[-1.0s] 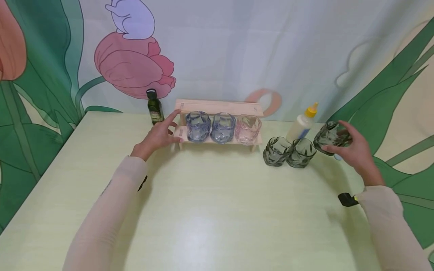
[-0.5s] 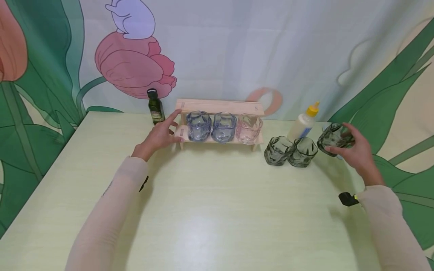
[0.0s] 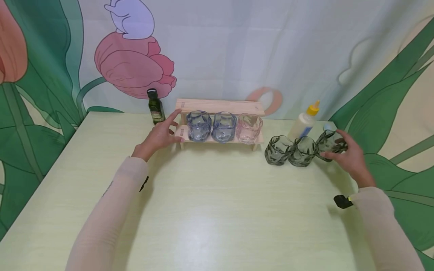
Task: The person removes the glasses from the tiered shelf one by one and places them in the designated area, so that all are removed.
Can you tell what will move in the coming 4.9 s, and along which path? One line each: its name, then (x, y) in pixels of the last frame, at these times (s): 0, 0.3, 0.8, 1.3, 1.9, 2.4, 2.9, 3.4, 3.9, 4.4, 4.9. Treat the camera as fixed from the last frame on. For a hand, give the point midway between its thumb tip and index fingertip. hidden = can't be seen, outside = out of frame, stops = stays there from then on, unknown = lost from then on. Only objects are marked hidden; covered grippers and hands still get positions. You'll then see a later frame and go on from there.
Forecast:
right hand: (320, 139) (318, 142) (315, 146) (315, 146) (319, 138) (313, 127) (290, 120) (262, 122) (248, 123) (242, 125) (242, 125)

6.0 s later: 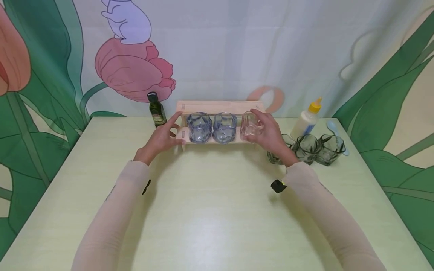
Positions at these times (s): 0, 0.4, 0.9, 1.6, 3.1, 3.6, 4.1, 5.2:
pink glass: (252, 126) (257, 130) (263, 139) (272, 154) (282, 170) stops
right hand: (246, 125) (250, 128) (255, 137) (264, 151) (273, 166) stops

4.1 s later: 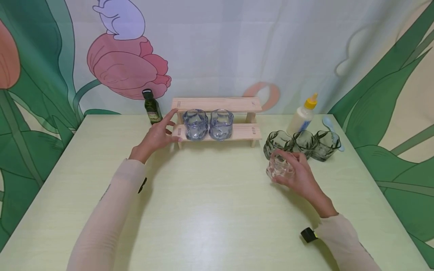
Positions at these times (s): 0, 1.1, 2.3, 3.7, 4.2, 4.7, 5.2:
pink glass: (279, 167) (279, 166) (289, 168) stops
right hand: (270, 163) (270, 161) (256, 135) (223, 125) (217, 124) stops

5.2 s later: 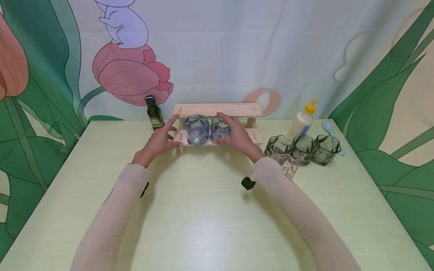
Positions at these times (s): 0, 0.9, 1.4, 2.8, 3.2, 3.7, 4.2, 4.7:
blue glass: (221, 129) (224, 130) (233, 131) (271, 142) (281, 147) (298, 150) (310, 154) (316, 160)
right hand: (216, 128) (219, 129) (228, 130) (262, 140) (272, 142) (286, 146) (299, 151) (304, 155)

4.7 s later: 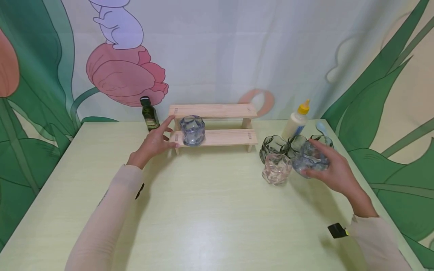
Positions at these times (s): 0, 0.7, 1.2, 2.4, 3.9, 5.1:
blue glass: (310, 160) (307, 167) (304, 168) stops
right hand: (299, 154) (296, 161) (292, 163) (292, 163) (245, 128) (207, 128)

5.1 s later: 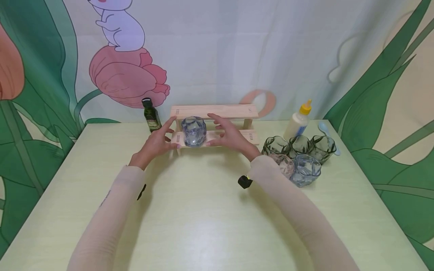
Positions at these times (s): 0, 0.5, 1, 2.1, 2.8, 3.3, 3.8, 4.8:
blue glass: (194, 132) (194, 132) (194, 132) (194, 132) (202, 133) (211, 131) (223, 130) (252, 130)
right hand: (208, 129) (200, 131) (194, 130) (193, 130) (201, 130) (209, 128) (220, 128) (247, 127)

